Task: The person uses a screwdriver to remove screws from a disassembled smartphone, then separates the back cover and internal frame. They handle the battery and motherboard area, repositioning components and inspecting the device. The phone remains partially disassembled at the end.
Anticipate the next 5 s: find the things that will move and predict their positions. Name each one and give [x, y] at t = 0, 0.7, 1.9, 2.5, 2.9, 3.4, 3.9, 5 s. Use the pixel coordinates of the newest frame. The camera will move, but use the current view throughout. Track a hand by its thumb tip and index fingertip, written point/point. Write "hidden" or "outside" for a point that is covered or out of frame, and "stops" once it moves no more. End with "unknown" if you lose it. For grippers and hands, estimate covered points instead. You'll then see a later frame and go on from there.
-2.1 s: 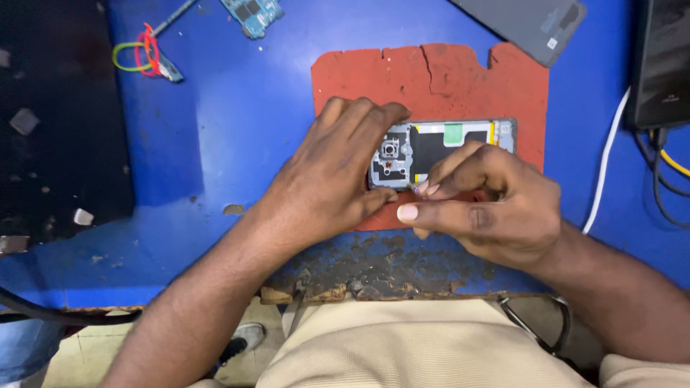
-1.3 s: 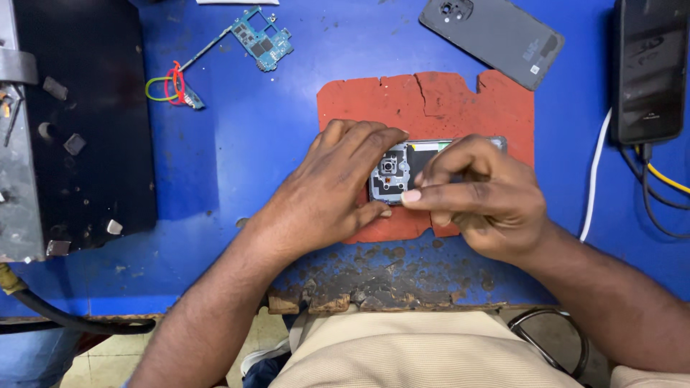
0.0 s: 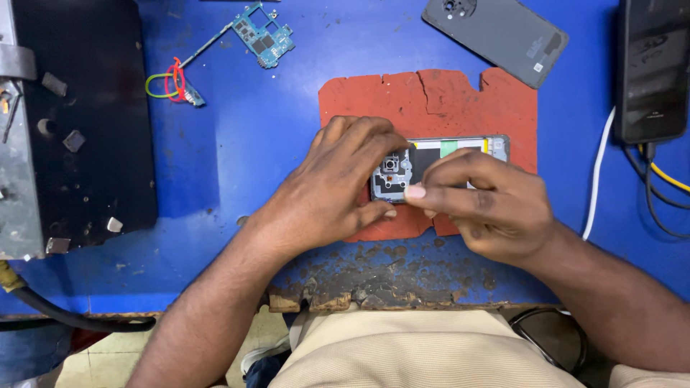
purple precision screwdriver: hidden [399, 153] [379, 163] [374, 153] [379, 154] [389, 149] [570, 87] [546, 166]
left hand: [389, 214]/[402, 143] [362, 170]/[355, 162] [362, 177]/[359, 152] [359, 169]/[360, 153] [352, 165]/[354, 151] [363, 162]/[361, 149] [365, 132]/[352, 136] [353, 117]/[347, 118]
right hand: [435, 192]/[414, 188] [413, 144]/[405, 118] [411, 153]/[352, 145] [379, 157]/[352, 129] [387, 156]/[354, 130] [422, 144]/[383, 112] [567, 80]/[615, 26] [549, 153]/[555, 142]

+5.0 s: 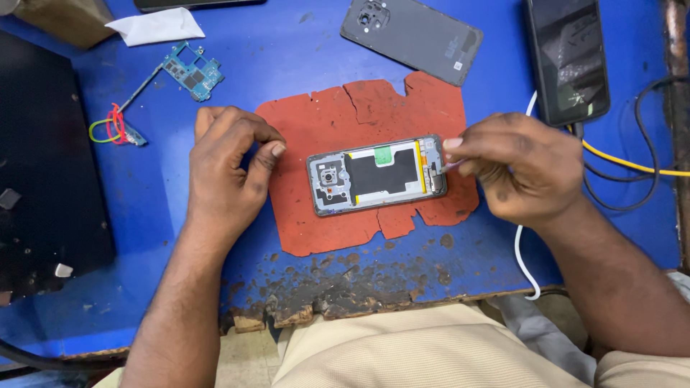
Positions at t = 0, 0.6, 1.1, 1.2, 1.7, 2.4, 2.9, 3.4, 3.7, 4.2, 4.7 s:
purple precision screwdriver: [457, 163] [440, 168] [435, 166] [445, 168] [441, 159] [456, 154] [460, 142] [445, 162] [453, 145] [428, 162] [436, 151]
left hand: [278, 144]/[270, 145] [356, 113]/[354, 114] [369, 164]/[395, 150] [379, 167]/[401, 153] [397, 186]/[419, 170] [415, 181]/[406, 170] [386, 158]/[399, 148] [392, 156]/[398, 145] [399, 156]/[401, 145] [403, 158]/[396, 153] [407, 158]/[391, 158]
right hand: [462, 149]/[455, 139] [461, 163]/[435, 160] [471, 169]/[438, 156] [468, 166]/[440, 155] [457, 157]/[439, 142] [456, 146]/[464, 118] [457, 136]/[458, 108] [453, 158]/[433, 160] [451, 146]/[448, 130] [452, 149]/[428, 146] [454, 145]/[435, 134]

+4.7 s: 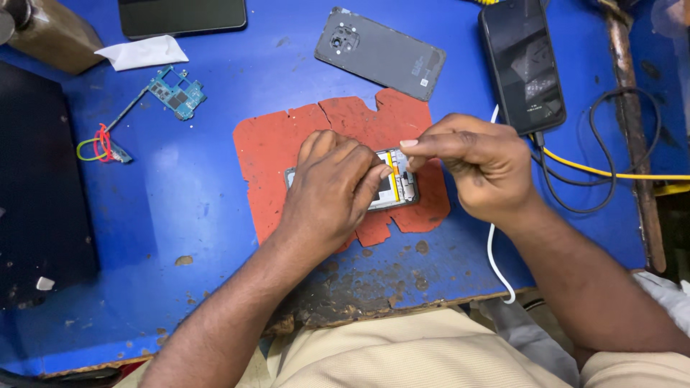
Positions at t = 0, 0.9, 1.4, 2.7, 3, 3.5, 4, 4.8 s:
left hand: [386, 169]/[371, 170] [381, 179]/[380, 167] [380, 175]/[375, 168] [385, 174]/[371, 173] [388, 177]/[374, 171] [373, 184]/[380, 173] [370, 179]/[380, 179] [374, 183]/[380, 178]
right hand: [431, 155]/[410, 145] [434, 161]/[412, 143] [431, 152]/[417, 133] [409, 218]/[401, 204] [424, 220]/[402, 206] [439, 198]/[412, 189] [443, 199]/[410, 193] [428, 202]/[405, 193]

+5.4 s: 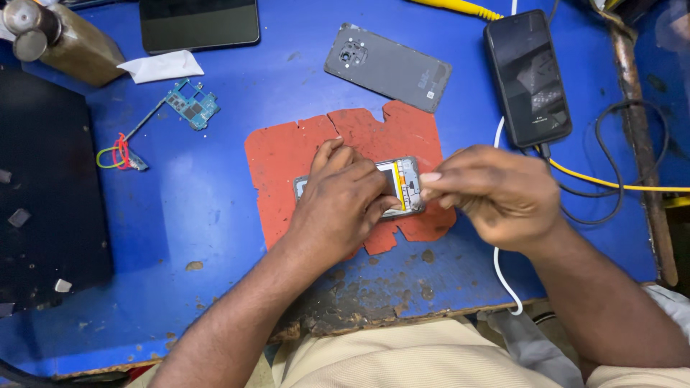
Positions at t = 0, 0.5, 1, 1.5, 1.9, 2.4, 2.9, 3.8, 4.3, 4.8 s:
opened smartphone: [362, 192] [357, 192] [356, 196] [356, 196] [356, 196] [356, 196] [356, 196] [338, 199] [351, 150] [358, 145]
purple precision screwdriver: [436, 195] [434, 185] hidden hidden hidden hidden hidden [441, 167] stops
gray phone back cover: [388, 68] [388, 68] [387, 63] [364, 76] [359, 74] [363, 73] [350, 76] stops
left hand: [392, 205]/[385, 191] [388, 205]/[388, 198] [356, 168]/[360, 166] [340, 135]/[332, 137] [337, 97]/[329, 97] [355, 81]/[350, 64] [313, 93]/[330, 80] [320, 238]/[284, 169] [316, 188]/[279, 74] [314, 182]/[300, 88]
right hand: [445, 190]/[433, 176] [446, 174]/[453, 154] [417, 133]/[422, 93] [394, 114]/[402, 70] [374, 93]/[386, 60] [381, 97]/[391, 65] [414, 117]/[435, 118] [371, 244]/[339, 154] [378, 202]/[369, 99] [380, 198]/[371, 102]

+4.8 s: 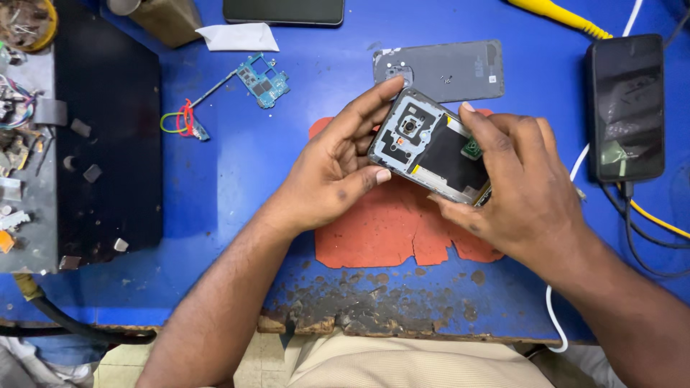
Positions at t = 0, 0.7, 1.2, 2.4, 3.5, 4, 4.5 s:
opened smartphone: [440, 150] [435, 152] [427, 186] [452, 203] stops
purple precision screwdriver: [580, 194] [580, 194] [549, 153] [451, 168] [451, 172] [443, 171] [434, 170]
left hand: [385, 178]/[392, 83] [388, 178]/[393, 84] [387, 218]/[417, 148] [407, 240]/[409, 168] [407, 242]/[407, 165] [406, 243]/[407, 170] [412, 245]/[411, 169]
right hand: [443, 205]/[464, 108] [438, 210]/[462, 113] [497, 170]/[509, 135] [455, 174]/[464, 148] [442, 175]/[423, 155] [444, 175]/[425, 151] [452, 167]/[433, 147]

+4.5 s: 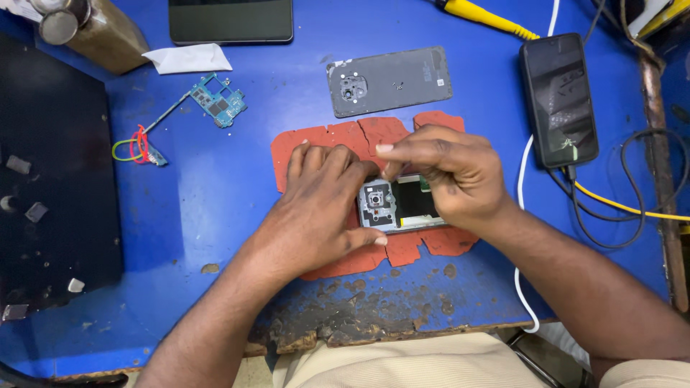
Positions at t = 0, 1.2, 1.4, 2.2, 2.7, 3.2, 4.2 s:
opened smartphone: [415, 204] [429, 192] [429, 192] [419, 193] [418, 162] [385, 193] [407, 184]
purple precision screwdriver: [388, 170] [500, 95] [496, 122] [485, 161] stops
left hand: [381, 247]/[371, 172] [382, 122]/[380, 114] [401, 81]/[403, 83] [270, 237]/[271, 227] [290, 265]/[279, 235] [335, 237]/[295, 197] [218, 333]/[172, 322]
right hand: [410, 166]/[389, 149] [482, 114]/[486, 70] [480, 134]/[483, 107] [431, 231]/[410, 171] [441, 188]/[405, 145] [415, 211]/[403, 167] [397, 212]/[390, 195]

